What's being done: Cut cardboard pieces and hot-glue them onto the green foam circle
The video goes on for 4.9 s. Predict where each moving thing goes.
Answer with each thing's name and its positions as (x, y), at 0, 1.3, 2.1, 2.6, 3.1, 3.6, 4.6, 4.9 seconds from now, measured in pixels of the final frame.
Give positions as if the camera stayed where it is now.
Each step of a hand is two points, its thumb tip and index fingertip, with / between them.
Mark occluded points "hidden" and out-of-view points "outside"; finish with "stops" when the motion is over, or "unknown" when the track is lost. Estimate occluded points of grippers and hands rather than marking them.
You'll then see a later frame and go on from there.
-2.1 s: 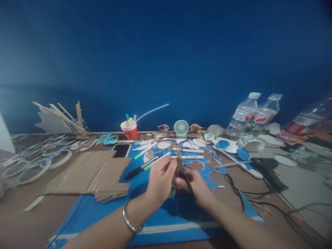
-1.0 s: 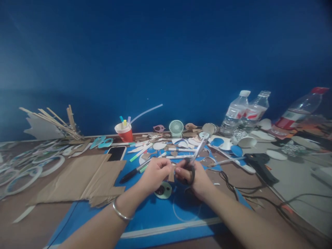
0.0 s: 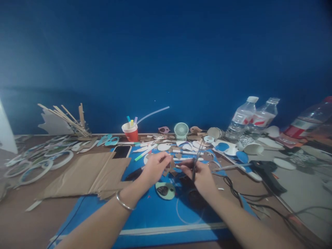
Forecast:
black-handled scissors: (196, 163) (198, 163) (187, 168) (182, 173) stops
small brown cardboard piece: (172, 165) (181, 169) (172, 161) (175, 160) (174, 160) (174, 162) (172, 155) (173, 158)
left hand: (172, 157)/(172, 165) (180, 169)/(180, 172) (171, 153)/(170, 153) (176, 157)/(174, 161) (177, 158)/(174, 162) (176, 158)/(174, 161) (173, 161)/(173, 169) (173, 161)/(174, 171)
right hand: (181, 166)/(181, 166) (180, 168)/(185, 173) (179, 174)/(179, 179) (176, 180)/(180, 192) (176, 180)/(180, 193) (177, 180)/(180, 193) (177, 183)/(185, 192) (180, 182)/(185, 192)

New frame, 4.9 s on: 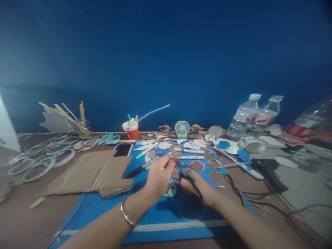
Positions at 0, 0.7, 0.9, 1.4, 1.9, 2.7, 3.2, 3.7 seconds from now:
small brown cardboard piece: (174, 156) (176, 158) (176, 157) (177, 159) (176, 160) (178, 164) (175, 160) (174, 162)
left hand: (174, 159)/(175, 169) (176, 161)/(174, 173) (177, 162)/(175, 174) (179, 164)/(176, 176) (174, 161)/(174, 174) (177, 164)/(173, 179) (174, 161)/(172, 174) (172, 161)/(172, 174)
right hand: (181, 180)/(186, 189) (179, 182)/(186, 190) (179, 183)/(186, 190) (179, 184)/(182, 191) (179, 185)/(183, 193) (177, 185)/(181, 191) (175, 185)/(180, 192) (181, 187)/(183, 193)

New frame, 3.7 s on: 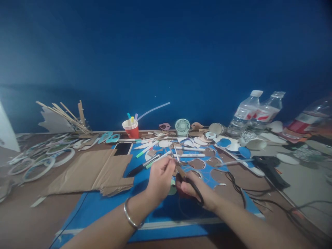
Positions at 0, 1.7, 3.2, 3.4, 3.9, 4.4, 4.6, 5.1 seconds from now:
black-handled scissors: (181, 175) (191, 166) (218, 173) (218, 173) (218, 173) (215, 164) (213, 165) (202, 160)
small brown cardboard piece: (175, 160) (163, 154) (178, 160) (179, 162) (180, 163) (176, 157) (177, 158) (177, 154)
left hand: (173, 159)/(173, 172) (168, 155)/(167, 153) (176, 161)/(177, 157) (176, 162)/(178, 160) (180, 169)/(182, 170) (175, 157)/(177, 154) (176, 157)/(176, 156) (176, 156)/(174, 154)
right hand: (182, 186)/(184, 191) (195, 167)/(195, 168) (183, 161)/(181, 160) (183, 163)/(181, 163) (184, 167)/(180, 169) (218, 169)/(213, 167) (223, 175)/(218, 173) (190, 163)/(189, 161)

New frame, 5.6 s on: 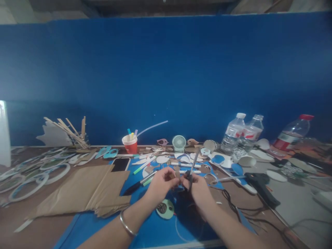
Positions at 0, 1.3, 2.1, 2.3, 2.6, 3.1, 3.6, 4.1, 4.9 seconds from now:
black-handled scissors: (191, 172) (177, 186) (178, 187) (179, 186) (179, 187) (180, 186) (180, 183) (192, 171) (199, 170)
small brown cardboard piece: (179, 179) (171, 168) (172, 169) (171, 168) (173, 170) (174, 172) (176, 174) (177, 174) (180, 176)
left hand: (180, 179)/(176, 179) (169, 168)/(169, 175) (171, 170)/(170, 177) (171, 170)/(170, 177) (172, 172)/(172, 179) (174, 173)/(174, 181) (176, 174)/(175, 184) (176, 177)/(174, 184) (175, 175)/(178, 173)
right hand: (179, 179)/(182, 183) (171, 192)/(178, 201) (171, 194)/(181, 202) (171, 192)/(183, 201) (172, 193)/(183, 201) (173, 191)/(183, 199) (173, 189)/(186, 198) (179, 178)/(181, 177) (184, 173)/(186, 176)

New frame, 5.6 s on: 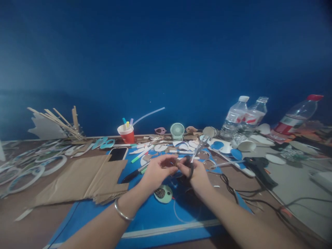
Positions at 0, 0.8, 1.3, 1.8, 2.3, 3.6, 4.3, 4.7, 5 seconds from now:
black-handled scissors: (192, 160) (195, 162) (191, 159) (181, 163) (182, 164) (202, 178) stops
small brown cardboard piece: (177, 163) (176, 165) (170, 169) (169, 174) (173, 167) (167, 161) (171, 163) (174, 163) (174, 167)
black hot glue gun: (258, 167) (258, 167) (258, 167) (258, 167) (258, 167) (258, 167) (257, 163) (276, 159) (271, 158)
left hand: (178, 168)/(178, 158) (178, 170)/(176, 163) (168, 171)/(170, 171) (162, 183)/(165, 184) (171, 166)/(171, 168) (166, 157)/(169, 161) (171, 161)/(174, 166) (173, 165)/(175, 166) (174, 168)/(175, 168)
right hand: (177, 164)/(181, 166) (178, 164)/(181, 167) (183, 160)/(183, 161) (182, 165)/(183, 168) (178, 170)/(176, 170) (207, 181)/(207, 172) (258, 173)/(259, 173) (277, 164)/(265, 162) (272, 158)/(254, 163)

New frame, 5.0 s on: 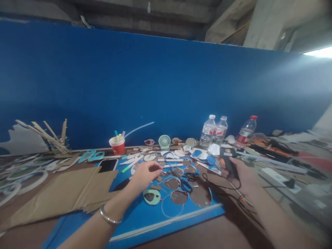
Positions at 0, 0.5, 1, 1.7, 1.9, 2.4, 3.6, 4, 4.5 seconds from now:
small brown cardboard piece: (162, 171) (173, 170) (170, 170) hidden hidden hidden hidden hidden hidden
black hot glue gun: (228, 158) (188, 173) (186, 173) (209, 160) (201, 163) (180, 175) (187, 174) (186, 176) (189, 175)
left hand: (162, 171)/(163, 172) (169, 176)/(174, 177) (170, 176)/(173, 178) (161, 151)/(161, 153) (163, 152)/(163, 154) (155, 171)/(154, 173) (170, 192)/(173, 197) (171, 193)/(173, 197) (174, 197)/(178, 192)
right hand: (228, 158)/(220, 164) (191, 182)/(185, 174) (187, 182)/(186, 182) (210, 162)/(207, 169) (199, 168)/(197, 172) (180, 179)/(179, 192) (177, 183)/(178, 182) (173, 192)/(176, 186) (175, 188)/(179, 181)

